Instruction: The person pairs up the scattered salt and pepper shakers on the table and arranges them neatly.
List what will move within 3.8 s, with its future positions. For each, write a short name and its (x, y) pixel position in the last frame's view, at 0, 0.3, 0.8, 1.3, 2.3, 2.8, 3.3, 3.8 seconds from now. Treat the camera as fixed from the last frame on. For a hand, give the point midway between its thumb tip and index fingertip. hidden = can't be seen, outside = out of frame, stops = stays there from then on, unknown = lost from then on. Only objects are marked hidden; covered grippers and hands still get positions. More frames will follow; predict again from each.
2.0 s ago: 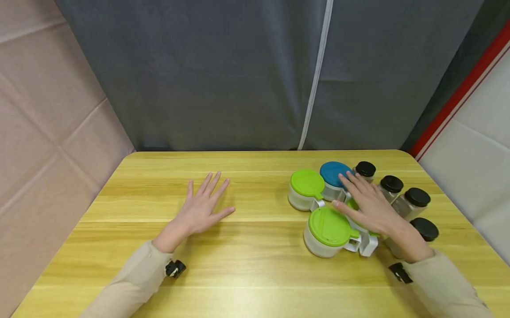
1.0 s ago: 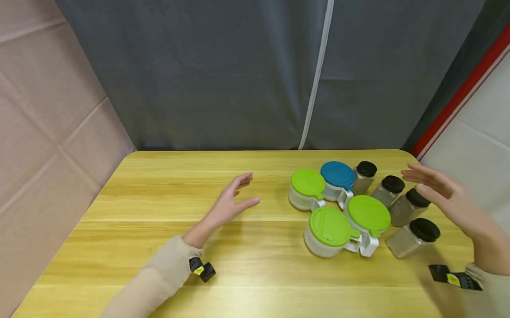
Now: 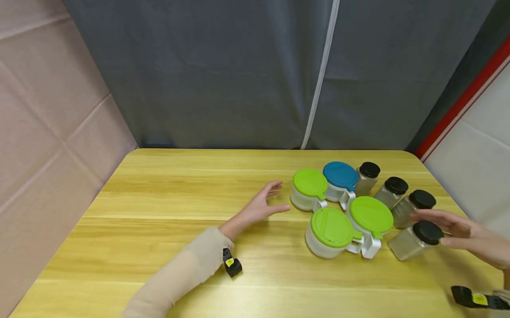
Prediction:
small green-lidded seasoning pot: (308, 190) (308, 190) (308, 190) (310, 190) (296, 192) (279, 199) (251, 204) hidden
black-capped glass shaker: (415, 241) (415, 241) (415, 241) (416, 240) (413, 231) (430, 228) (440, 213) hidden
left hand: (285, 194) (294, 192) (302, 184) (308, 182) (296, 185) (277, 192) (248, 197) unknown
right hand: (428, 224) (420, 229) (425, 231) (425, 231) (422, 222) (440, 215) (456, 199) unknown

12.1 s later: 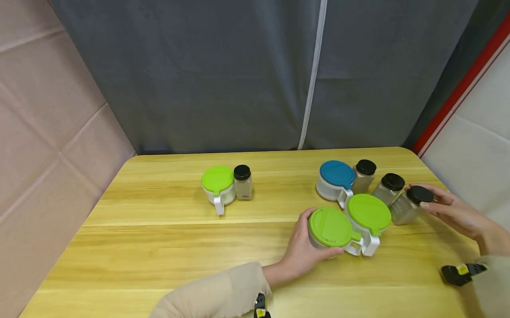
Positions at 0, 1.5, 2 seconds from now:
seasoning pot with ridged green lid: (329, 232) (291, 228) (278, 218)
black-capped glass shaker: (411, 205) (425, 197) (420, 187)
left hand: (331, 229) (288, 221) (274, 210)
right hand: (418, 196) (437, 182) (432, 174)

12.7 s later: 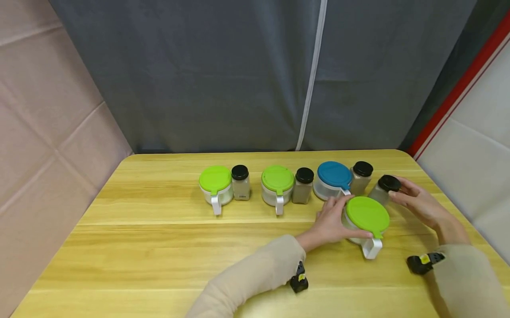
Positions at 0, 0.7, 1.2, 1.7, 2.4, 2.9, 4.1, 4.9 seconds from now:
large green-lidded seasoning pot: (366, 222) (369, 224) (370, 224) (366, 228) (347, 244) (315, 247) (233, 245) hidden
black-capped glass shaker: (384, 191) (384, 192) (384, 193) (384, 193) (388, 198) (382, 204) (333, 221) (284, 230)
left hand: (364, 216) (369, 217) (373, 220) (368, 221) (345, 237) (314, 242) (231, 240) unknown
right hand: (392, 187) (392, 185) (392, 185) (393, 186) (397, 190) (392, 198) (338, 213) (284, 221)

